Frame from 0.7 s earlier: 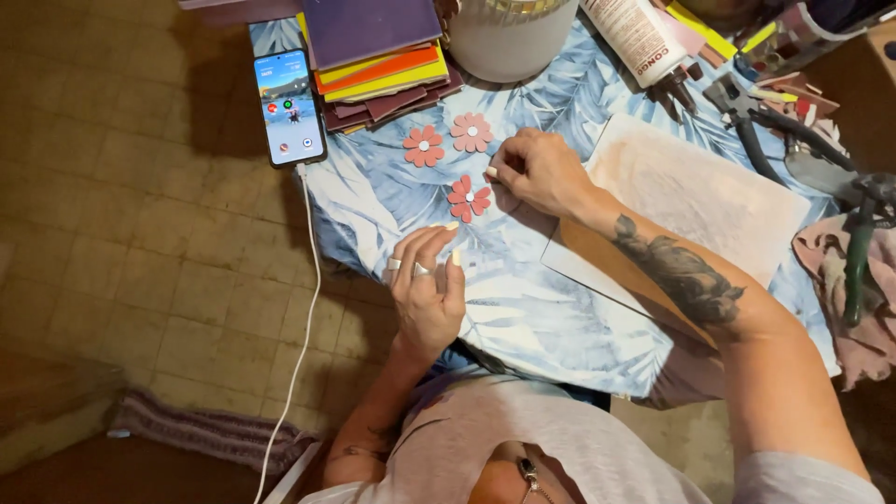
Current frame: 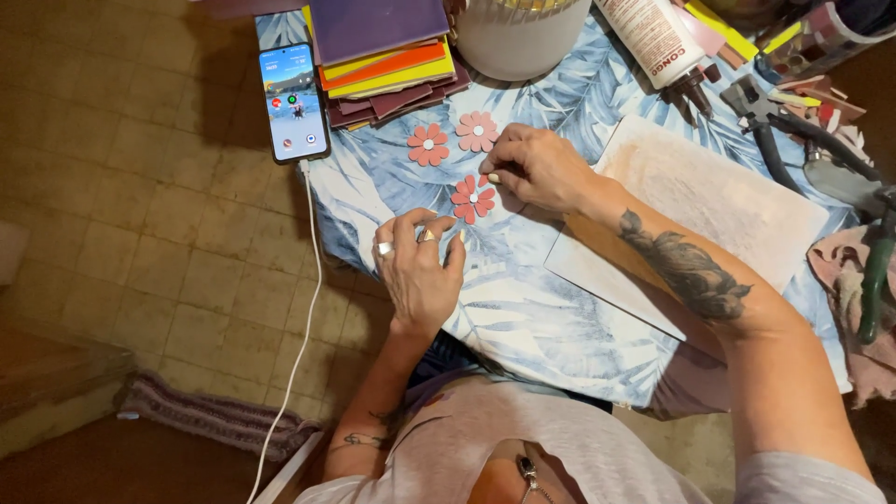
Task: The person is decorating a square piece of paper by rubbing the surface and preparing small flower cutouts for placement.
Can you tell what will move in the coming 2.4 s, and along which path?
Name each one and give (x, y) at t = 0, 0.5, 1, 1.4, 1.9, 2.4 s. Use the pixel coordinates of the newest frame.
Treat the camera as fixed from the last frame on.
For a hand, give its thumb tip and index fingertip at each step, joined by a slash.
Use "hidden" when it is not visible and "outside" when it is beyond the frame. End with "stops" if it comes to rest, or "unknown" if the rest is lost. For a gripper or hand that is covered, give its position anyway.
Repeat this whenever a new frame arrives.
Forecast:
small red petal piece: (483, 181) (481, 184) (514, 213) (545, 240) (592, 281) (671, 304)
left hand: (454, 237)/(450, 225) (461, 233)/(454, 224) (476, 231)/(466, 227) (481, 232)/(469, 230) (589, 290)/(581, 287) (658, 315)/(670, 300)
right hand: (496, 178)/(493, 168) (490, 183)/(490, 174) (536, 183)/(535, 182) (568, 215)/(568, 210) (587, 278)/(581, 282) (679, 300)/(660, 309)

